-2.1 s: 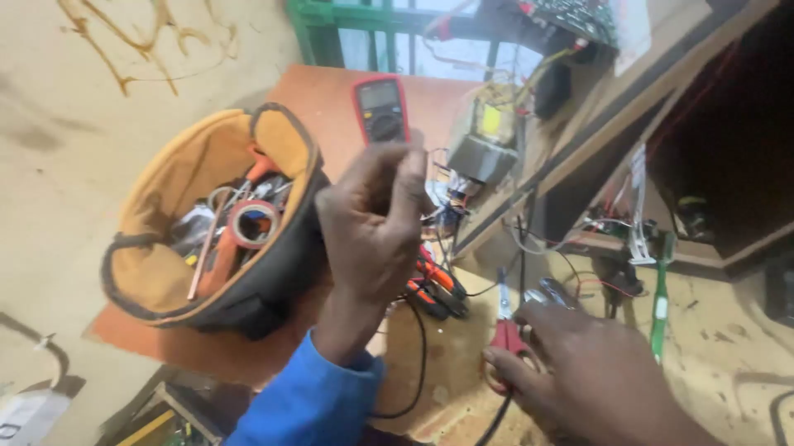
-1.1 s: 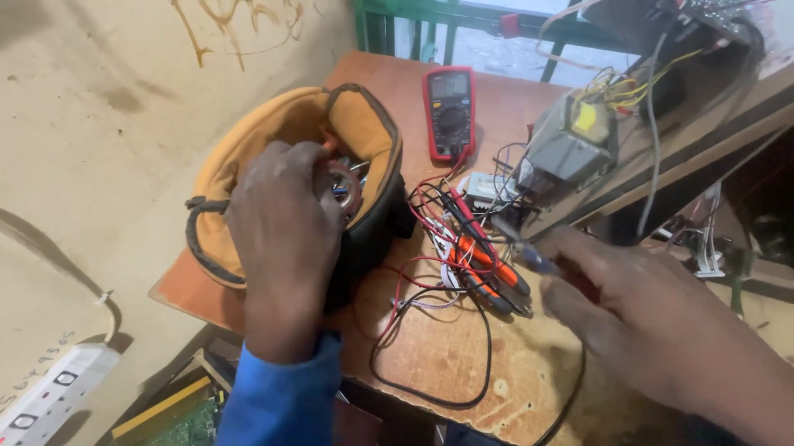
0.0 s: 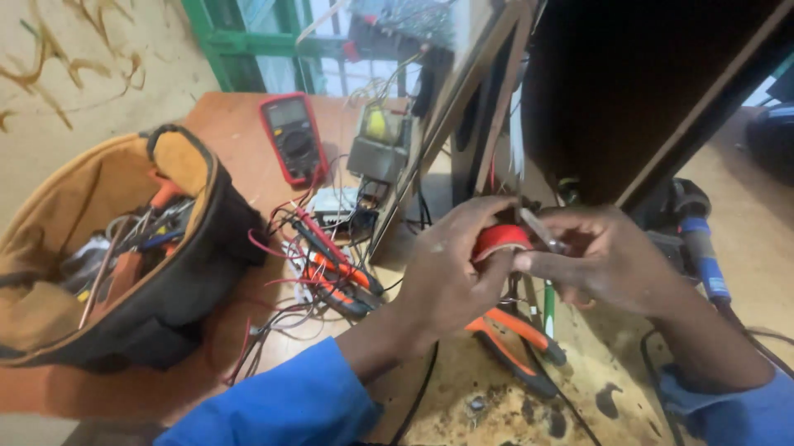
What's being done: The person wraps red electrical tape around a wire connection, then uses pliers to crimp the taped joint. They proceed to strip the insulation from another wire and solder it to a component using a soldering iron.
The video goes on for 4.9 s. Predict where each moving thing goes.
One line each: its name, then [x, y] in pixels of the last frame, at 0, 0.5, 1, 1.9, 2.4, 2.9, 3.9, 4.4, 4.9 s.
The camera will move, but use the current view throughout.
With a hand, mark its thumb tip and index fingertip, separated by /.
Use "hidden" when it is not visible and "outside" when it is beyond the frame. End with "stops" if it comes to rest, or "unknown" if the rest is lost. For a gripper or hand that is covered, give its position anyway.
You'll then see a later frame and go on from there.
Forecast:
red electrical tape roll: [501, 244] [546, 249] [538, 256] [519, 285] [525, 286] [502, 270] stops
red-handled scissors: [541, 232] [570, 235] [580, 265] [569, 296] [585, 297] [602, 305] [598, 311] [609, 308] [610, 305]
left hand: [512, 244]/[511, 198] [519, 262]/[531, 257] [517, 275]/[542, 277] [507, 293]/[521, 297] [504, 293]/[521, 302] [513, 307]/[496, 289] [506, 289]/[507, 280] [508, 283]/[510, 276] [501, 279]/[513, 271]
right hand: [526, 269]/[513, 250] [546, 261]/[527, 240] [535, 259]/[523, 258] [526, 294]/[519, 259] [535, 307]/[529, 260] [522, 303]/[535, 285] [522, 302]/[523, 298] [523, 300]/[536, 285] [526, 300]/[544, 276]

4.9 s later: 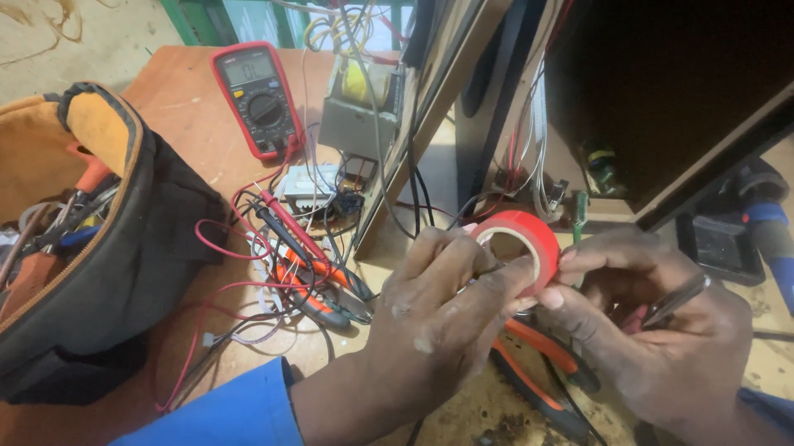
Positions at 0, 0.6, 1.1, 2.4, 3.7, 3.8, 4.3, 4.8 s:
red electrical tape roll: [515, 253] [523, 252] [531, 268] [482, 270] [484, 262] [485, 264] [461, 290] [451, 282]
red-handled scissors: [660, 308] [691, 302] [638, 292] hidden [630, 315] [628, 325] [595, 322] [606, 302]
left hand: [514, 271]/[531, 261] [510, 269]/[539, 264] [545, 306]/[543, 268] [472, 231]/[483, 274] [482, 263]/[514, 237] [482, 264]/[514, 238] [488, 270]/[520, 240] [497, 292]/[509, 234]
right hand: [544, 296]/[569, 266] [570, 279]/[575, 259] [573, 284]/[572, 288] [512, 314]/[525, 306] [790, 330]/[613, 298] [776, 375]/[601, 302] [625, 352]/[576, 302] [605, 315]/[610, 313]

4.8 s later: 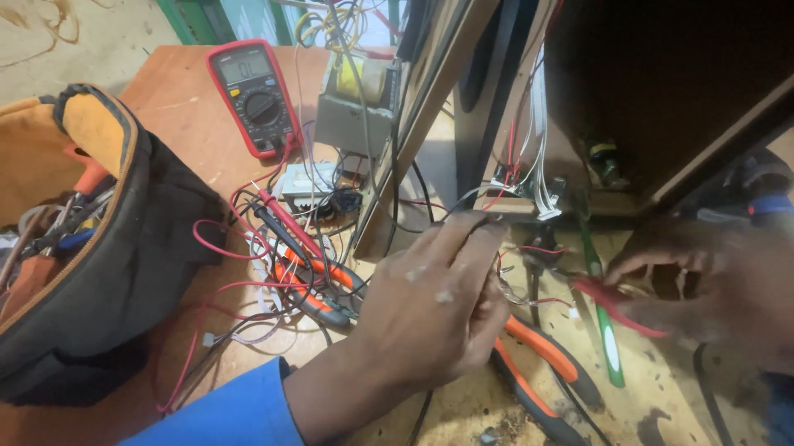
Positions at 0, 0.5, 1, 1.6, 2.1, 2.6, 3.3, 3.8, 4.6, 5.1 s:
red-handled scissors: [602, 297] [574, 298] stops
piece of red tape: hidden [549, 261] [554, 250] [547, 213] [560, 207] [535, 140] [604, 134] [570, 165] [545, 194] [549, 196]
white wire bundle with connector: [540, 149] [540, 149] [540, 149] [540, 149] [540, 149] [546, 91] [577, 103] [575, 110] [544, 117] [538, 115]
left hand: [491, 290]/[501, 231] [574, 352]/[574, 234] [586, 333]/[573, 226] [535, 285]/[549, 179] [547, 293]/[560, 196] [520, 224]/[528, 188] [528, 203]/[564, 156] [556, 191]/[530, 215] [525, 193]/[526, 196] [525, 199]/[528, 195]
right hand: [602, 310]/[606, 308] [567, 284]/[538, 272] [570, 260]/[564, 265] [555, 246]/[539, 265] [569, 232]/[552, 241] [523, 185]/[531, 162] [576, 188]/[608, 157] [559, 194]/[591, 185] [565, 190]/[573, 225] [554, 184]/[558, 219]

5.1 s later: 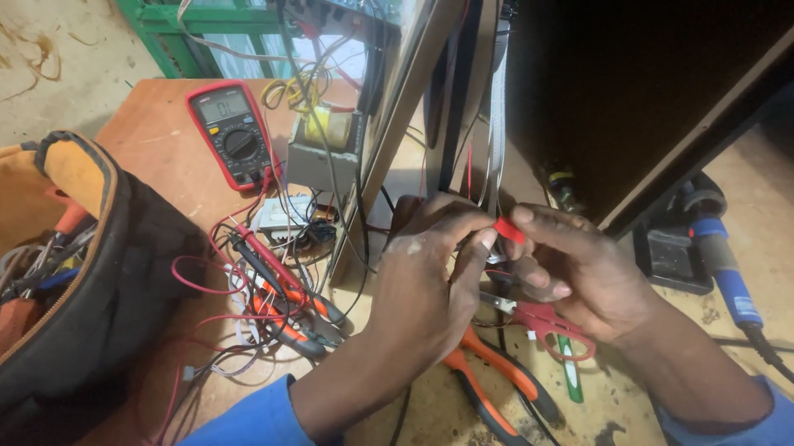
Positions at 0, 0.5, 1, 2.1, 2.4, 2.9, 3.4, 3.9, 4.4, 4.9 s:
piece of red tape: [510, 232] [505, 241] [500, 242] [494, 242] [498, 242] [502, 254] [496, 248] [499, 244] [502, 239] [504, 232]
white wire bundle with connector: [495, 161] [490, 167] [494, 163] [514, 157] [513, 156] [513, 156] [512, 157] [515, 157] [518, 154] [508, 160]
left hand: [487, 236]/[491, 230] [486, 237]/[499, 257] [484, 232]/[493, 249] [475, 257]/[481, 229] [488, 246]/[488, 230] [481, 258]/[501, 229] [477, 249]/[487, 232] [481, 246]/[486, 238] [466, 245]/[487, 244] [491, 247]/[502, 248]
right hand: [515, 220]/[519, 252] [504, 231]/[507, 257] [507, 227]/[497, 272] [511, 244]/[504, 240] [515, 240]/[506, 235] [512, 242]/[504, 231] [510, 248]/[504, 234] [513, 248]/[507, 242] [511, 254]/[520, 198] [516, 237]/[496, 193]

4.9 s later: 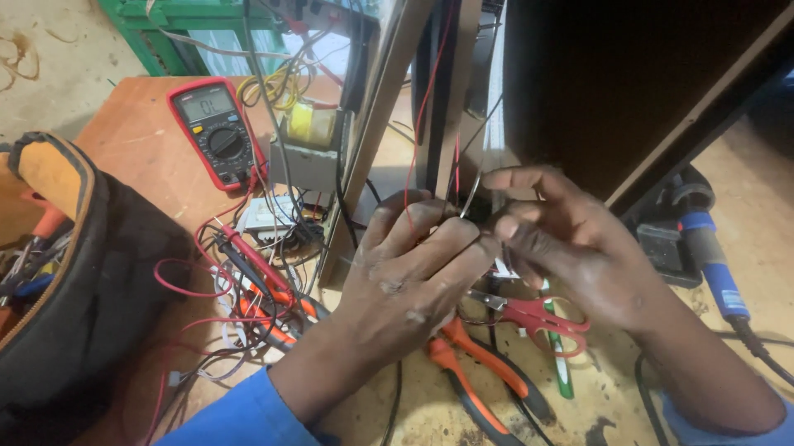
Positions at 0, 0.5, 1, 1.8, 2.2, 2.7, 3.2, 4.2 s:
left hand: [480, 243]/[491, 244] [466, 244]/[477, 234] [478, 238]/[481, 228] [476, 232]/[480, 224] [484, 233]/[485, 219] [478, 227]/[488, 219] [483, 226]/[484, 229] [474, 225]/[485, 218]
right hand: [505, 232]/[485, 189] [506, 225]/[511, 181] [507, 230]/[511, 185] [495, 231]/[530, 205] [498, 227]/[534, 208] [501, 230]/[538, 215] [502, 230]/[539, 219] [494, 243]/[500, 218]

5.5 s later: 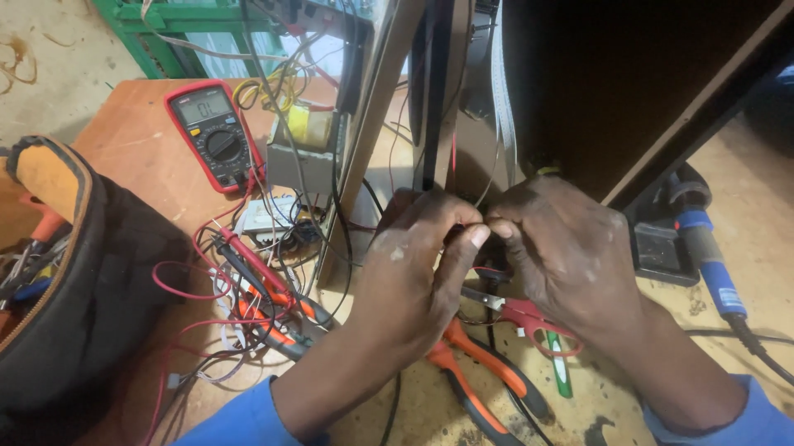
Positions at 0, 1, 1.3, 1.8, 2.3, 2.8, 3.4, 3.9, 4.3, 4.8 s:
piece of red tape: hidden [482, 223] [485, 227] [482, 233] hidden hidden [437, 219] stops
white wire bundle with connector: [506, 142] [499, 141] [509, 142] [504, 145] [483, 172] [477, 171] [490, 172] [491, 170] [487, 179] [482, 180]
left hand: [481, 236]/[474, 226] [472, 235]/[465, 232] [467, 232]/[470, 249] [471, 245]/[477, 259] [474, 269]/[476, 251] [481, 276]/[499, 249] [550, 345]/[510, 349] [497, 261]/[493, 238] [489, 251]/[488, 236] [483, 250]/[485, 245]
right hand: [502, 230]/[502, 223] [494, 233]/[492, 219] [491, 232]/[494, 229] [484, 239]/[485, 236] [518, 202]/[506, 233] [488, 248]/[481, 238] [513, 223]/[506, 216] [511, 221]/[503, 212] [503, 238]/[491, 228] [513, 245]/[503, 217]

